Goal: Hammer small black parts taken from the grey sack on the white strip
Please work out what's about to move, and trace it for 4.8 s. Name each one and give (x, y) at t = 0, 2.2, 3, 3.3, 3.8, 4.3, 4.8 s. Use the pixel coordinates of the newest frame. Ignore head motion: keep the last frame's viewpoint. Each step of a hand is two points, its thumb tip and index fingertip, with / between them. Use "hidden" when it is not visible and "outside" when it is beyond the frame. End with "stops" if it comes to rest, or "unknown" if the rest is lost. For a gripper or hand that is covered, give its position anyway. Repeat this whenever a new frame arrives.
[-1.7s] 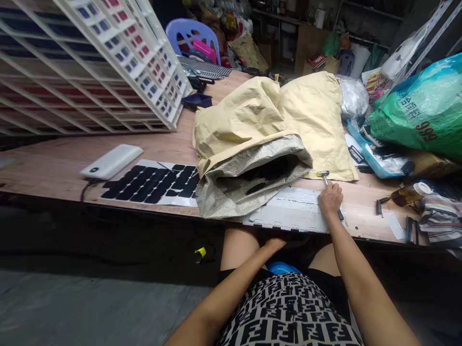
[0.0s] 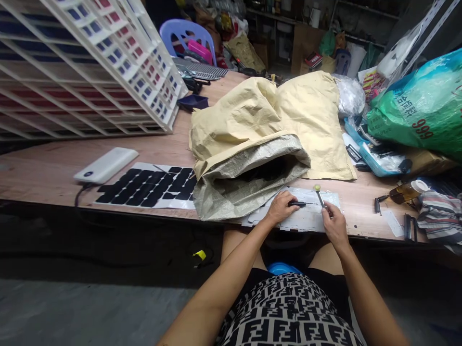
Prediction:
small hammer with yellow tip: (322, 202) (325, 182) (324, 183) (324, 183) (323, 198) (315, 213) (313, 203)
small black part: hidden hidden (264, 189) (299, 204) stops
left hand: (298, 207)/(297, 202) (293, 245)/(295, 244) (270, 189)/(268, 185) (298, 207)/(299, 203) (298, 206)/(300, 201) stops
right hand: (324, 208)/(321, 201) (325, 186)/(326, 182) (324, 187)/(325, 183) (324, 188)/(325, 183) (325, 204)/(323, 197) (318, 219)/(314, 212) (317, 209)/(314, 200)

